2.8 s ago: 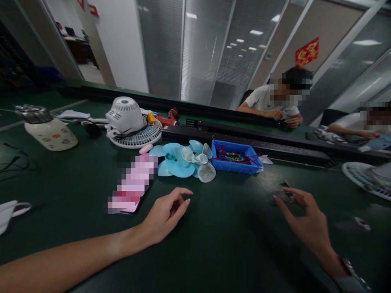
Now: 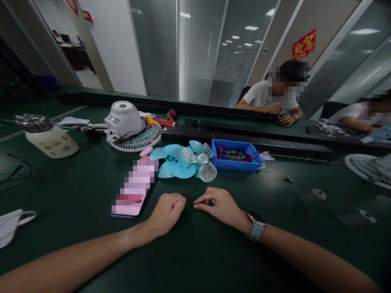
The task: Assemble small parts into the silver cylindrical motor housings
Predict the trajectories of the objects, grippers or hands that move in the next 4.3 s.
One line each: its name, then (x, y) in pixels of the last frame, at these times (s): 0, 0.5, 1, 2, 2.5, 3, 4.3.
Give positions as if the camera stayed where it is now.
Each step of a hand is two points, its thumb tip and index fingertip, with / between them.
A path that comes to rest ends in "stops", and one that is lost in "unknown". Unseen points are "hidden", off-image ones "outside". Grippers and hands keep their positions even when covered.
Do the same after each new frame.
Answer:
silver cylindrical motor housing: (313, 197) (313, 197) (313, 197) (282, 196) (213, 228) (218, 230) (308, 196)
small dark ring part: (195, 205) (251, 177) (319, 192) hidden hidden hidden (198, 206)
left hand: (183, 200)/(175, 212) (183, 202)/(176, 214) (185, 200)/(176, 214) (187, 200)/(179, 214) (203, 219)/(210, 211) (210, 222)/(216, 220) (189, 194)/(191, 190)
right hand: (196, 208)/(194, 203) (255, 183)/(252, 178) (320, 195)/(321, 192) (274, 201)/(277, 190) (205, 247)/(205, 222) (205, 249)/(207, 224) (222, 213)/(218, 194)

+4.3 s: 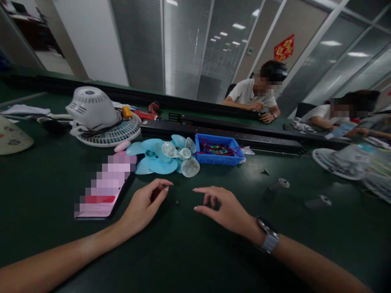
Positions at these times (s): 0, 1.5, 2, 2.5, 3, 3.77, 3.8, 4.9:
silver cylindrical motor housing: (279, 186) (279, 186) (192, 233) (186, 237) (237, 191) (285, 184) stops
left hand: (168, 189)/(172, 185) (171, 191)/(172, 187) (179, 224)/(185, 210) (187, 229)/(192, 230) (177, 198)/(182, 194) (170, 187)/(174, 184) stops
right hand: (202, 207)/(198, 188) (280, 184)/(282, 180) (194, 244)/(189, 217) (179, 254)/(185, 231) (234, 198)/(235, 187) (178, 214)/(176, 196) (176, 212)/(174, 198) (291, 178)/(288, 178)

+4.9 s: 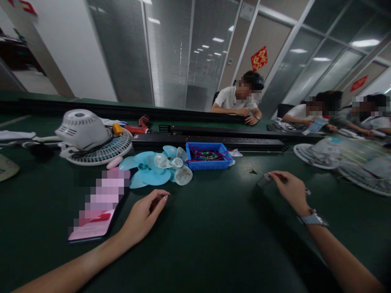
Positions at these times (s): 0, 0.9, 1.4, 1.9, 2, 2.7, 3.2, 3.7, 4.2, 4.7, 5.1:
silver cylindrical motor housing: (265, 181) (196, 228) (186, 226) (190, 223) (190, 222) (190, 208) (198, 208) (190, 204) (195, 222) (200, 205) (201, 200)
left hand: (166, 199)/(169, 195) (165, 201)/(169, 196) (189, 232)/(194, 223) (170, 209)/(176, 204) (168, 210)/(173, 206) (166, 212)/(169, 195) (166, 208)/(169, 194) stops
right hand: (273, 174)/(271, 174) (202, 233)/(199, 208) (184, 248)/(191, 226) (185, 248)/(188, 224) (186, 245)/(188, 222) (195, 210)/(183, 203) (199, 197)/(186, 218) (197, 216)/(190, 202) (195, 248)/(194, 219) (207, 202)/(193, 209) (207, 195)/(191, 205)

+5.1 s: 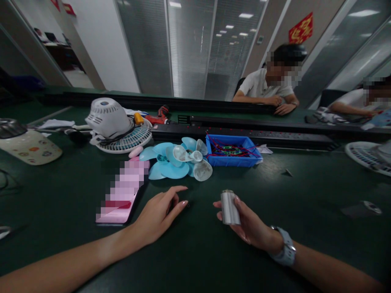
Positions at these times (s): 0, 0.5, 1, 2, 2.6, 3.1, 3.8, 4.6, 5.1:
silver cylindrical motor housing: (230, 208) (232, 214) (231, 216) (234, 229) (235, 242) (226, 239) (226, 225) (225, 232) (231, 228)
right hand: (233, 198)/(212, 206) (233, 210)/(219, 203) (234, 207)/(221, 211) (220, 252)/(225, 238) (216, 262)/(211, 264) (220, 251)/(214, 253) (225, 215)/(216, 200) (227, 225)/(220, 219) (226, 236)/(222, 235)

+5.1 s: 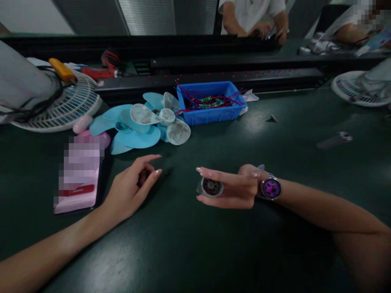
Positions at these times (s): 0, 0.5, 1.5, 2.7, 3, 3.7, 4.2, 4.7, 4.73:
silver cylindrical motor housing: (210, 186) (201, 170) (268, 112) (291, 121) (291, 121) (291, 121) (294, 121) (199, 167) (192, 175)
small dark ring part: (167, 173) hidden hidden (180, 152) hidden hidden hidden hidden hidden
right hand: (206, 194)/(201, 195) (209, 192)/(199, 159) (265, 110)/(264, 112) (187, 151)/(185, 148) (309, 100)/(311, 100) (300, 114)/(303, 112) (285, 121)/(298, 114) (202, 172)/(200, 154) (195, 181)/(192, 162)

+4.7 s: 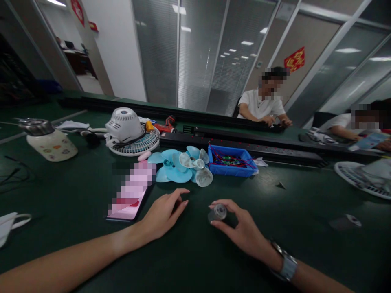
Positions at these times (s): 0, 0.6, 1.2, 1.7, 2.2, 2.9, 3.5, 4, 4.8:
silver cylindrical motor housing: (218, 213) (212, 222) (212, 223) (226, 206) (230, 234) (215, 242) (223, 244) (236, 224) (261, 187)
left hand: (186, 204)/(190, 193) (216, 215)/(217, 220) (192, 213)/(193, 209) (190, 207)/(190, 195) (190, 207)/(190, 197) (190, 207)/(190, 197) (190, 206)/(190, 197) (189, 206)/(190, 197) (186, 200)/(190, 196)
right hand: (216, 220)/(216, 204) (204, 235)/(205, 217) (209, 230)/(207, 217) (233, 201)/(217, 197) (226, 238)/(218, 241) (220, 247)/(210, 246) (229, 252)/(214, 258) (232, 241)/(225, 216) (262, 187)/(262, 182)

